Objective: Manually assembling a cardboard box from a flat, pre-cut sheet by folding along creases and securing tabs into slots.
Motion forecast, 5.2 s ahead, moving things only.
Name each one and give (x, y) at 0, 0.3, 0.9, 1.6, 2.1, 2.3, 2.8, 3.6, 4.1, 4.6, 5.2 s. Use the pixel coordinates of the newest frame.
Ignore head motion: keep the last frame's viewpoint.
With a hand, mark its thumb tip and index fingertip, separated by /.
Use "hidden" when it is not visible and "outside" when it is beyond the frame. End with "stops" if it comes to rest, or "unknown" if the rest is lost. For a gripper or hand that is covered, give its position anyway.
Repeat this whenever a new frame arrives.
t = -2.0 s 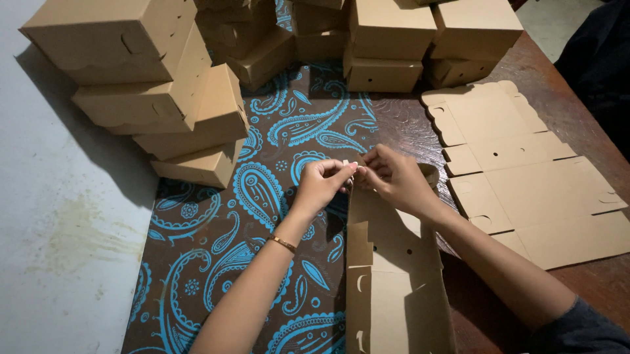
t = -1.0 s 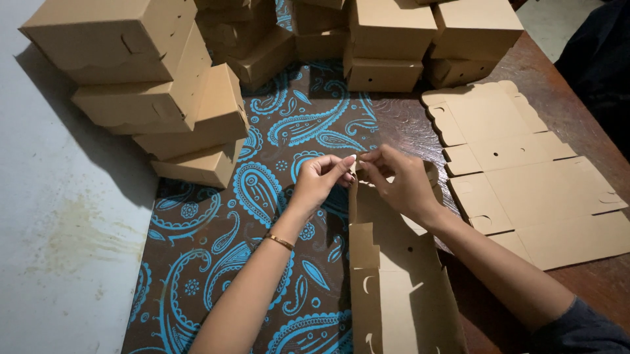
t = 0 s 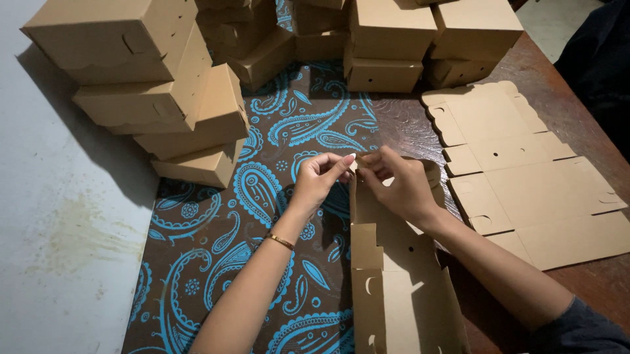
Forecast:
brown cardboard box with scalloped lid: (400, 261) (401, 261) (403, 260) (404, 258) (402, 256) (392, 246) (343, 207) (349, 191) (334, 211) (337, 201) (320, 191)
left hand: (355, 157)/(353, 162) (355, 156)/(353, 162) (360, 166)/(352, 167) (361, 161)/(356, 166) (357, 161)/(344, 159) (355, 163)/(337, 149) (276, 135)/(270, 135) (340, 146)/(328, 128) (354, 155)/(336, 143) (340, 160)/(338, 134) (338, 160)/(350, 146)
right hand: (363, 171)/(365, 160) (361, 175)/(360, 160) (363, 171)/(360, 158) (364, 170)/(365, 162) (362, 172)/(353, 159) (362, 173)/(349, 148) (410, 125)/(408, 108) (355, 180)/(370, 128) (339, 208)/(332, 164) (367, 163)/(371, 156) (363, 168)/(367, 178)

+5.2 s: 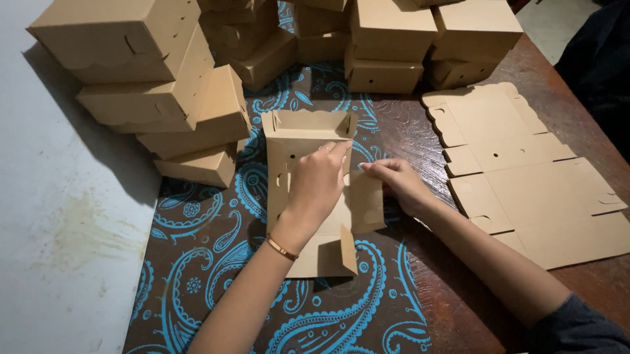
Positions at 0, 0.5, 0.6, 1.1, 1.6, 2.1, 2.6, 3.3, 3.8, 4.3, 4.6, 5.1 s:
brown cardboard box with scalloped lid: (320, 192) (319, 192) (321, 192) (321, 188) (321, 188) (322, 188) (323, 188) (338, 184) (362, 172) (374, 157) (387, 162) (406, 165)
left hand: (339, 160)/(350, 147) (348, 165)/(349, 155) (349, 166)/(349, 158) (353, 163)/(357, 164) (353, 165)/(356, 160) (353, 168)/(356, 157) (355, 169)/(360, 157) (377, 183)/(377, 167) (341, 129)/(339, 127) (345, 147)/(309, 139) (359, 156)/(332, 137) (365, 175)/(359, 173)
right hand: (363, 169)/(368, 179) (362, 169)/(363, 176) (365, 165)/(363, 171) (369, 161)/(364, 166) (369, 160)/(364, 166) (370, 158)/(366, 162) (368, 160)/(366, 166) (378, 152)/(380, 160) (404, 138)/(406, 129) (410, 136)/(408, 126) (411, 120)/(414, 111) (370, 157)/(372, 156)

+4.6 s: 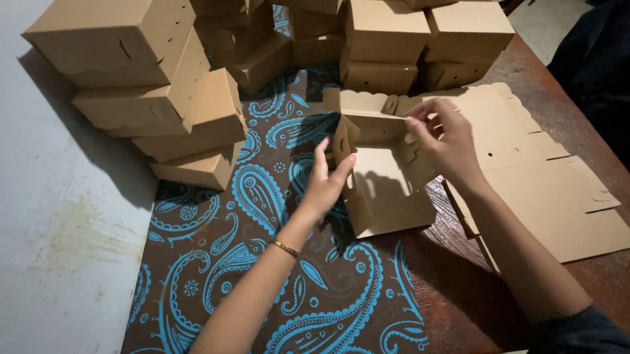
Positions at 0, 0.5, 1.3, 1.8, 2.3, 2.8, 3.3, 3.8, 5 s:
brown cardboard box with scalloped lid: (382, 162) (401, 165) (396, 165) (396, 165) (396, 165) (395, 165) (395, 165) (395, 165) (386, 165)
left hand: (354, 156)/(328, 138) (361, 175)/(355, 173) (352, 167)/(351, 172) (355, 166)/(351, 172) (355, 164)/(354, 170) (355, 167)/(354, 171) (346, 156)/(354, 158) (352, 157)/(359, 169) (353, 158)/(347, 167)
right hand: (406, 121)/(409, 111) (365, 158)/(368, 156) (362, 166)/(360, 163) (361, 166)/(357, 158) (360, 167)/(356, 154) (359, 169)/(355, 154) (363, 169)/(355, 152) (365, 165)/(356, 152) (365, 174)/(351, 171)

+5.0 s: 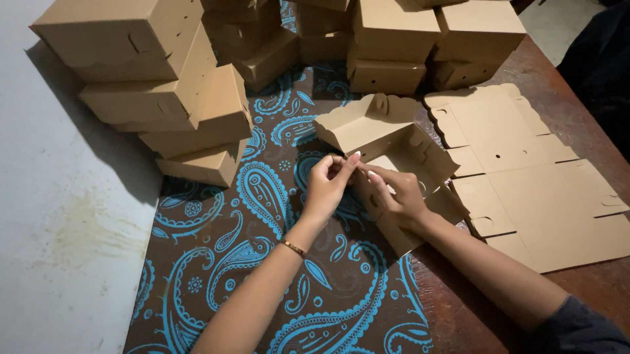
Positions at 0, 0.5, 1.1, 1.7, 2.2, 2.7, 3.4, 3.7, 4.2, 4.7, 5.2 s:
brown cardboard box with scalloped lid: (394, 165) (394, 165) (388, 161) (357, 138) (353, 133) (367, 128) stops
left hand: (360, 157)/(353, 166) (369, 180)/(352, 200) (364, 183)/(352, 201) (324, 151)/(323, 174) (328, 148)/(329, 166) (362, 172)/(360, 175) (359, 161)/(354, 169) (360, 163)/(356, 171) (361, 162)/(357, 173) (363, 163)/(358, 173) (349, 153)/(355, 169)
right hand: (372, 174)/(358, 171) (377, 167)/(365, 182) (390, 167)/(367, 169) (350, 206)/(351, 180) (353, 189)/(368, 195) (370, 166)/(378, 172) (367, 168)/(366, 161) (368, 171)/(365, 162) (366, 171)/(365, 158) (364, 172)/(363, 155) (366, 170)/(364, 152)

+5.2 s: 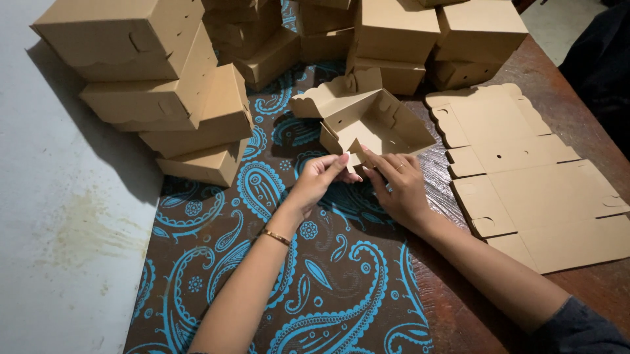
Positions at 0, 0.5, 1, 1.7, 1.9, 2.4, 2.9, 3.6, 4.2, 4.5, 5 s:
left hand: (349, 153)/(356, 169) (356, 157)/(356, 170) (357, 159)/(357, 171) (358, 162)/(357, 171) (356, 161)/(357, 170) (356, 161)/(356, 170) (363, 165)/(363, 173) stops
right hand: (367, 170)/(365, 151) (366, 171)/(364, 151) (369, 169)/(364, 150) (370, 170)/(367, 152) (368, 170)/(367, 153) (366, 172)/(368, 155) (363, 177)/(361, 157) (358, 185)/(361, 160) (360, 180)/(361, 158) stops

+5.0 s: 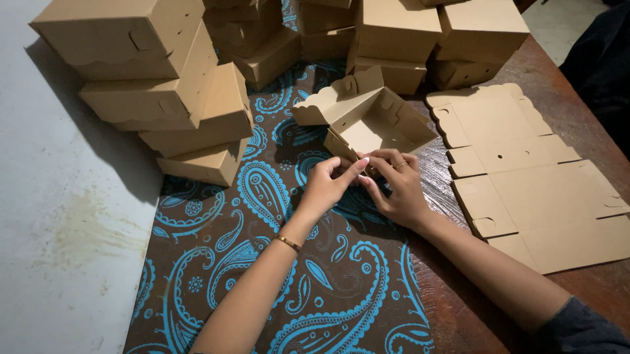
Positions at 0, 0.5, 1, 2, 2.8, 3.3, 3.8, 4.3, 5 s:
brown cardboard box with scalloped lid: (370, 128) (370, 128) (369, 128) (370, 129) (371, 128) (357, 142) (347, 142) (338, 145) (325, 135)
left hand: (368, 162)/(361, 172) (369, 162)/(363, 174) (367, 161)/(361, 174) (363, 160)/(359, 183) (364, 162)/(340, 143) (350, 158)/(339, 171) (334, 148)/(332, 143) (385, 189)/(376, 165) (361, 169)/(362, 157)
right hand: (362, 179)/(362, 163) (362, 180)/(362, 163) (360, 180)/(361, 161) (360, 181)/(361, 159) (369, 170)/(370, 169) (413, 153)/(413, 134) (386, 154)/(385, 126) (382, 155)/(375, 146) (373, 163)/(372, 168)

